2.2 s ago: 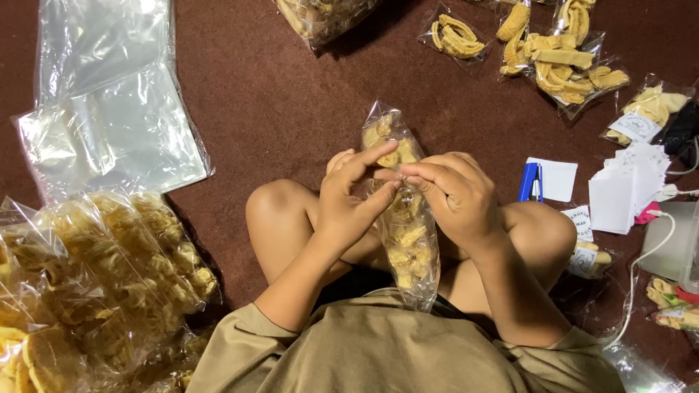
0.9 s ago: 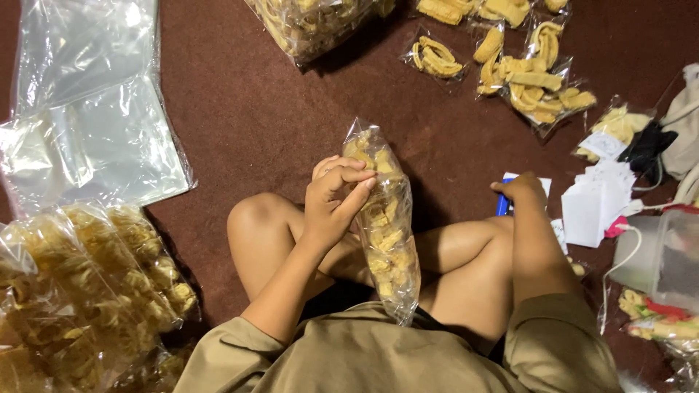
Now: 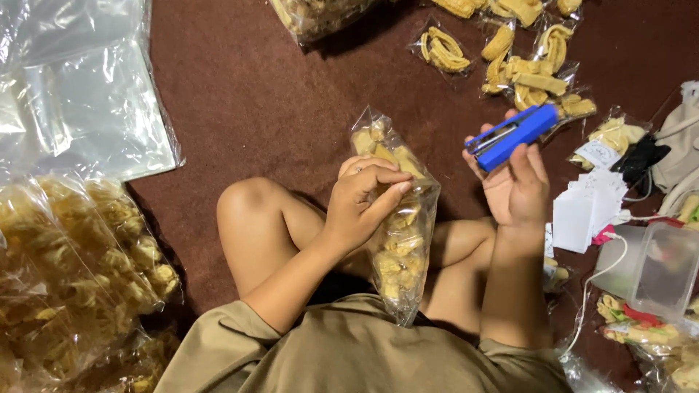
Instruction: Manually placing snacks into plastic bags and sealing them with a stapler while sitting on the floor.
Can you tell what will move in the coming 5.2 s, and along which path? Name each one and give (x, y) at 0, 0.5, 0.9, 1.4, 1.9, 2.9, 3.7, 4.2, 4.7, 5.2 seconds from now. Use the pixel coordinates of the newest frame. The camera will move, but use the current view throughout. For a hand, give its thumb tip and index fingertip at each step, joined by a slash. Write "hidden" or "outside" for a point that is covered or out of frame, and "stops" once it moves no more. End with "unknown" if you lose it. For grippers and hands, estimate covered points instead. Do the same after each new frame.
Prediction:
large clear bag of yellow crackers with label: (396, 216) (398, 217) (400, 218) (398, 223) (361, 219) (393, 132) (350, 111) (405, 163) (388, 219) (394, 218)
blue stapler: (511, 138) (465, 170) (463, 173) (492, 162) (484, 202) (506, 211) stops
left hand: (407, 189)/(405, 178) (414, 193)/(413, 183) (437, 235)/(417, 147) (429, 210)/(423, 161) (346, 178)/(346, 165) (345, 164)/(328, 142) (335, 123)/(344, 133) (386, 162)/(376, 112) (410, 192)/(398, 148) (422, 206)/(407, 158)
right hand: (523, 146)/(512, 115) (457, 196)/(462, 141) (447, 199)/(451, 144) (487, 174)/(484, 121) (482, 215)/(493, 197) (426, 157)/(446, 148) (318, 227)/(334, 177) (402, 185)/(458, 125) (407, 185)/(402, 152) (416, 172)/(416, 171)

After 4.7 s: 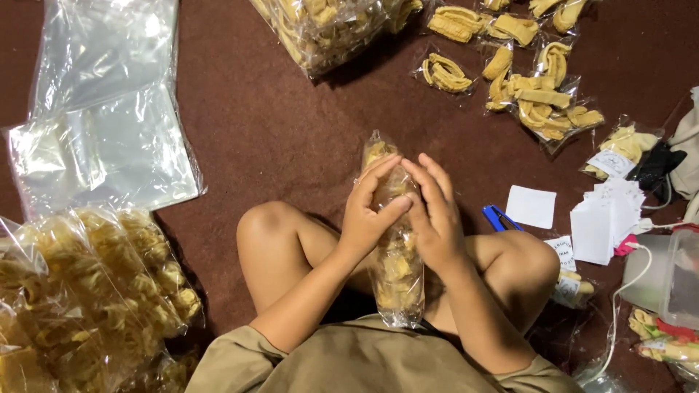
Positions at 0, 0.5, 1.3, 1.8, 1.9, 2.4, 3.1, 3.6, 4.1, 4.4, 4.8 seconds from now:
left hand: (414, 202)/(400, 161) (425, 215)/(409, 170) (433, 226)/(411, 170) (436, 234)/(411, 172) (436, 235)/(411, 173) (439, 239)/(415, 176) (436, 243)/(409, 178) (424, 233)/(399, 174) (405, 203)/(406, 195) (410, 205)/(412, 193) (417, 210)/(398, 173)
right hand: (409, 195)/(403, 164) (418, 183)/(418, 182) (413, 190)/(419, 175) (423, 184)/(421, 179) (418, 191)/(421, 183) (422, 195)/(423, 193) (423, 202)/(428, 185) (422, 196)/(420, 183) (402, 208)/(401, 207) (411, 204)/(412, 203) (409, 205)/(407, 200)

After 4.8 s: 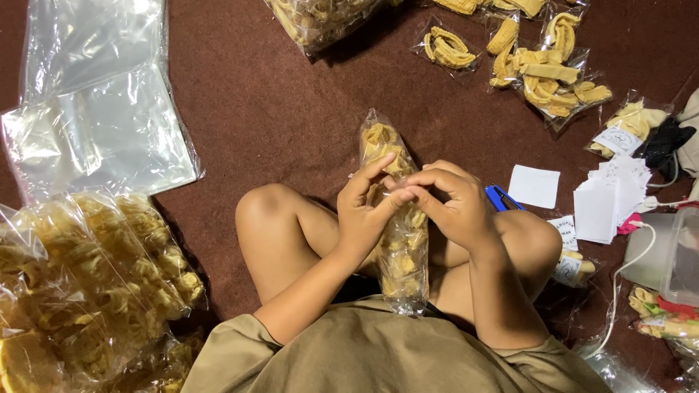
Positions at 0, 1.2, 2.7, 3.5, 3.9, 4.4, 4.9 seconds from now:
blue stapler: (502, 200) (502, 200) (502, 200) (502, 200) (502, 200) (495, 194) (481, 171)
left hand: (417, 193)/(397, 156) (427, 188)/(415, 160) (404, 190)/(401, 181) (405, 188)/(403, 181) (409, 197)/(407, 190) (395, 190)/(391, 184) (392, 186)/(388, 181)
right hand: (409, 189)/(407, 184) (422, 170)/(437, 163) (408, 181)/(407, 177) (427, 182)/(427, 170) (493, 154)/(496, 151) (495, 214)/(517, 192) (479, 176)/(484, 176)

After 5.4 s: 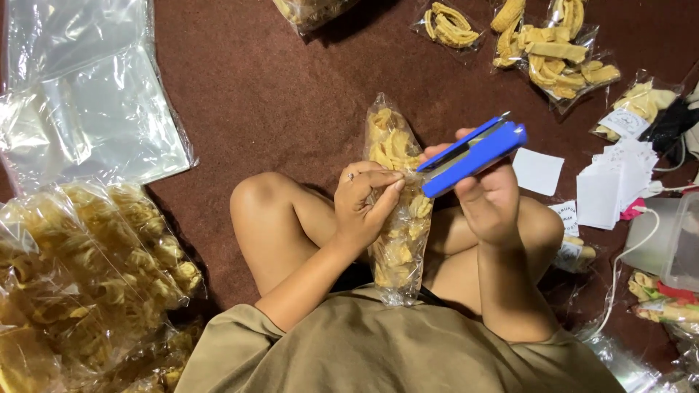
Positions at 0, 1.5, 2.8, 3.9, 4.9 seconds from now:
large clear bag of yellow crackers with label: (398, 202) (396, 208) (343, 204) (419, 160) (416, 128)
blue stapler: (473, 157) (443, 165) (470, 176) stops
left hand: (401, 183)/(399, 175) (432, 201)/(419, 167) (274, 177)/(275, 174) (356, 177)/(341, 155) (287, 139)/(336, 121)
right hand: (469, 183)/(464, 130) (430, 187)/(428, 157) (407, 190)/(397, 180) (488, 160)/(502, 140) (479, 155)/(505, 140)

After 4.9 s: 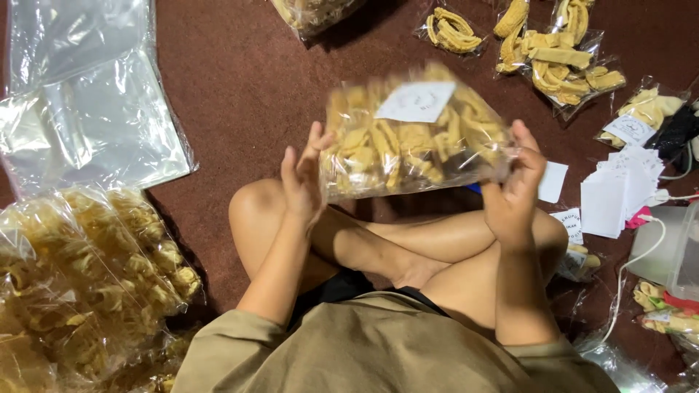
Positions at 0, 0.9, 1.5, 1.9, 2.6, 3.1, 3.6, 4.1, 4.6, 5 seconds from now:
large clear bag of yellow crackers with label: (417, 136) (391, 124) (421, 191) (415, 184) (416, 220) (401, 135) (407, 132) (428, 137) (423, 150) (437, 146)
left hand: (287, 147)/(337, 128) (355, 140)/(337, 126) (352, 191)/(337, 154) (331, 166)/(329, 139) (333, 165)/(348, 178) (357, 128)/(340, 128) (376, 130)/(358, 124) (338, 140)/(355, 117) (323, 157)/(333, 116) (333, 131)/(354, 116)
right hand: (481, 163)/(508, 149) (425, 184)/(442, 165) (535, 197)/(526, 177) (482, 200)/(492, 198) (511, 184)/(473, 182) (444, 142)/(460, 125) (450, 143)/(449, 139) (491, 164)/(476, 141) (529, 167)/(515, 126) (486, 147)/(471, 114)

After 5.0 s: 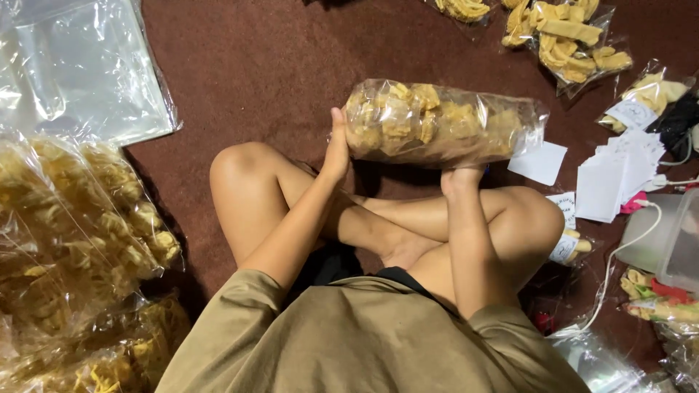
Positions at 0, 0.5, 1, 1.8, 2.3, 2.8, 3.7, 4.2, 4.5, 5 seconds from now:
large clear bag of yellow crackers with label: (442, 124) (411, 156) (405, 145) (390, 74) (379, 86) (384, 103) (444, 15) outside outside outside
left hand: (334, 101)/(356, 89) (339, 123)/(320, 105) (348, 130)/(342, 122) (337, 87)/(318, 61) (313, 76)/(266, 77) (321, 89)/(313, 64) (266, 33)/(273, 22) (286, 42)/(291, 39) (292, 40)/(299, 35) (297, 42)/(303, 38)
right hand: (494, 128)/(480, 93) (480, 163)/(479, 115) (444, 157)/(464, 116) (397, 173)/(403, 169) (390, 198)/(382, 196) (447, 125)/(468, 119) (491, 81)/(487, 46) outside outside outside

